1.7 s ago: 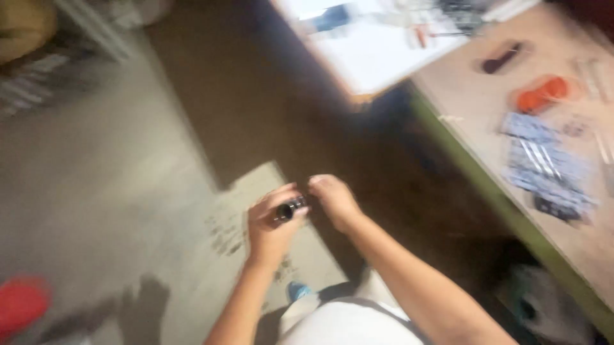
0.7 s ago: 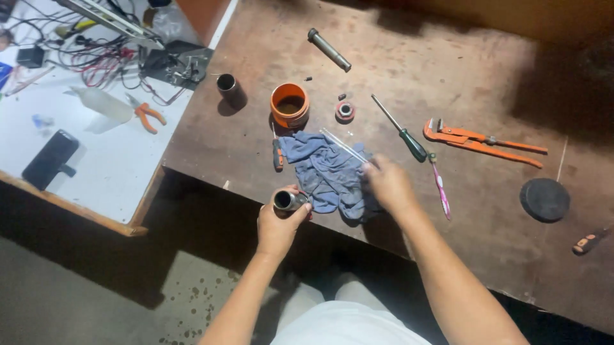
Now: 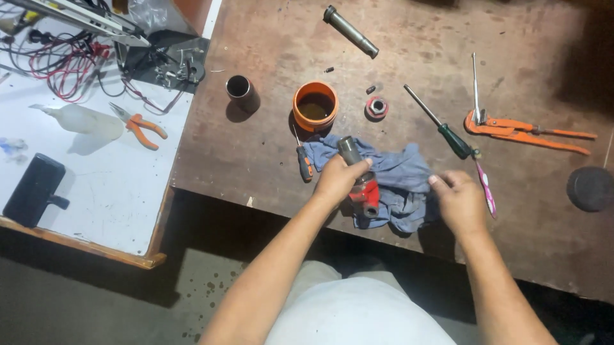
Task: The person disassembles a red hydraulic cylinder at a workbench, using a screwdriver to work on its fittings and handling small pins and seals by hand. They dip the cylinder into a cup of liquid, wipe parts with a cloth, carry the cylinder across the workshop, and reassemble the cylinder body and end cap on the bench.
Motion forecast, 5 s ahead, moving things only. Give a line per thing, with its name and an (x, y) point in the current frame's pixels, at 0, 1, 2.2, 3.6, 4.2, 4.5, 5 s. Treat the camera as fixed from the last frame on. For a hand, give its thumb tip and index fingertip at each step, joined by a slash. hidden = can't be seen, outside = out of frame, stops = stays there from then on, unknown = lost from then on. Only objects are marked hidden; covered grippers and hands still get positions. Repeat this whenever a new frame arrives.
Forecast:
red hydraulic cylinder body with steel tube: (361, 180) (355, 188) (405, 196) (413, 187) (412, 190) (419, 177) (419, 177)
blue-grey cloth: (389, 184) (396, 176) (397, 171) (398, 166) (398, 168) (405, 179) (414, 174)
left hand: (372, 162)/(362, 164) (341, 147)/(370, 170) (360, 210)/(347, 200) (383, 197)/(366, 186) (382, 203)/(372, 193) (341, 195)/(339, 190) (431, 161)/(416, 162)
right hand: (429, 176)/(431, 175) (439, 150)/(435, 157) (403, 185)/(397, 175) (394, 197)/(402, 186) (397, 196)/(403, 188) (437, 156)/(431, 149) (428, 158)/(416, 163)

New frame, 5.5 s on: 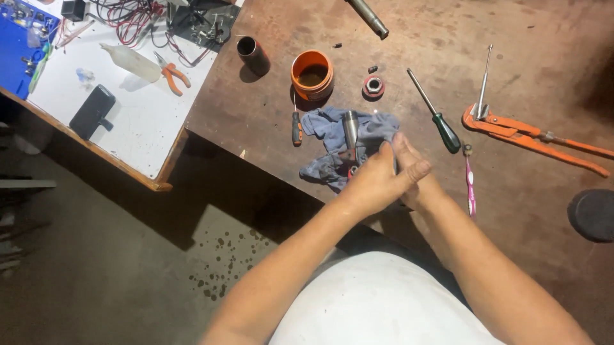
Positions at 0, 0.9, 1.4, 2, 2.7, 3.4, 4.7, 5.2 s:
red hydraulic cylinder body with steel tube: (352, 142) (352, 142) (352, 142) (352, 142) (352, 142) (352, 142) (339, 142) (337, 154)
blue-grey cloth: (363, 142) (342, 151) (342, 153) (386, 166) (343, 148) (384, 160) (372, 144) (350, 135)
left hand: (417, 162)/(404, 152) (363, 110)/(388, 112) (353, 125)/(392, 123) (401, 120)/(395, 119) (379, 125)/(396, 124) (339, 174)/(332, 150) (357, 178)/(361, 157) (353, 176)/(356, 158)
right hand: (406, 139)/(395, 139) (386, 146)/(383, 142) (415, 132)/(406, 130) (412, 139)/(394, 134) (383, 153)/(384, 140) (411, 143)/(412, 140) (378, 124)/(385, 122) (362, 134)/(370, 129)

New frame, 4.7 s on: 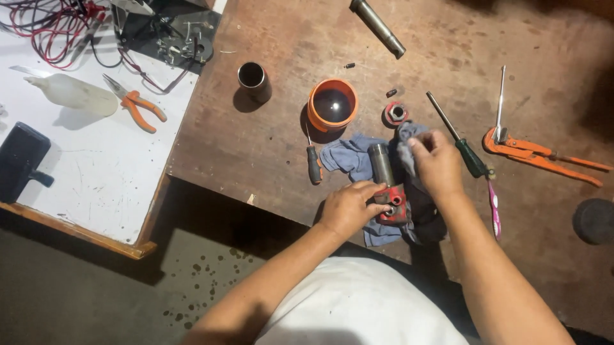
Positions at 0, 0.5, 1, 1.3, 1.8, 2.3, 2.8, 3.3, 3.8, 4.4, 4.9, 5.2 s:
red hydraulic cylinder body with steel tube: (387, 187) (390, 203) (392, 191) (390, 179) (425, 198) (431, 219) (440, 218) (431, 229) (415, 226) (419, 205) (399, 171) (399, 171)
blue-grey cloth: (399, 172) (377, 165) (398, 169) (397, 175) (394, 178) (410, 186) (402, 186) (393, 190) (413, 184) stops
left hand: (386, 209)/(385, 186) (385, 210)/(382, 187) (397, 196)/(381, 209) (392, 211)/(374, 220) (391, 229)/(367, 208) (394, 238)/(372, 216) (404, 234)/(385, 216) (397, 244)/(383, 216) (395, 240)/(369, 215) (412, 214)/(378, 198) (322, 161)/(294, 149) (279, 81)/(245, 70)
right hand: (400, 149)/(405, 145) (387, 162)/(392, 154) (402, 180)/(404, 177) (395, 206)/(394, 198) (396, 226)/(393, 217) (423, 177)/(410, 178) (406, 184)/(405, 183) (424, 161)/(418, 156) (419, 206)/(412, 197) (429, 185)/(426, 169) (437, 189)/(433, 163) (443, 195)/(443, 177)

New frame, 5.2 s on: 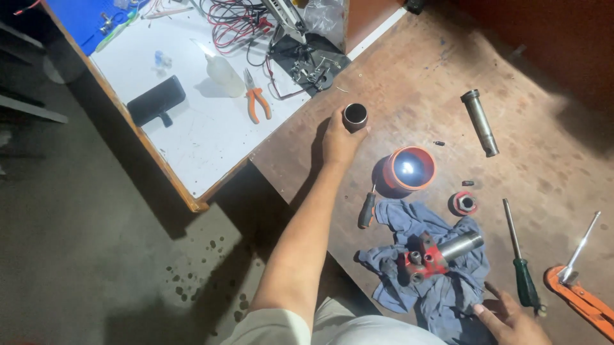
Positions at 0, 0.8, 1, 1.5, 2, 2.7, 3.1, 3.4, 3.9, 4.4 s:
worn red hollow metal sleeve: (355, 118) (369, 226) (403, 255) (421, 271) (443, 316) (401, 280) (424, 280) (426, 285) (362, 279) (322, 305)
left hand: (369, 128)/(346, 107) (345, 199)/(381, 215) (380, 225)/(389, 218) (419, 268)/(400, 230) (407, 306)/(433, 283) (380, 291)/(384, 288) (409, 299)/(408, 273) (413, 306)/(411, 280) (368, 301)/(354, 251) (324, 325)/(323, 279)
right hand: (476, 301)/(483, 284) (473, 286)/(471, 265) (416, 281)/(422, 242) (424, 283)/(419, 244) (413, 304)/(427, 266) (386, 301)/(392, 253) (391, 305)/(398, 250) (386, 310)/(393, 257) (358, 294)/(351, 268) (363, 309)/(340, 302)

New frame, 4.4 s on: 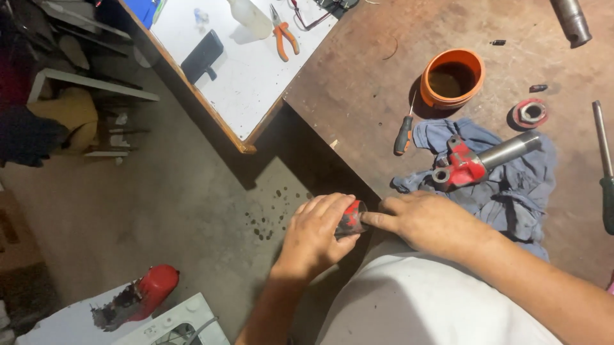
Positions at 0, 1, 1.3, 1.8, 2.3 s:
worn red hollow metal sleeve: (347, 218) (341, 237) (345, 238) (360, 205) (374, 181)
left hand: (356, 240)/(352, 198) (347, 263)/(344, 219) (356, 257)/(351, 217) (363, 223)/(367, 188) (381, 202)/(382, 166)
right hand: (393, 226)/(370, 219) (396, 233)/(387, 216) (394, 227)/(383, 211) (480, 211)/(477, 195) (551, 215)/(575, 240)

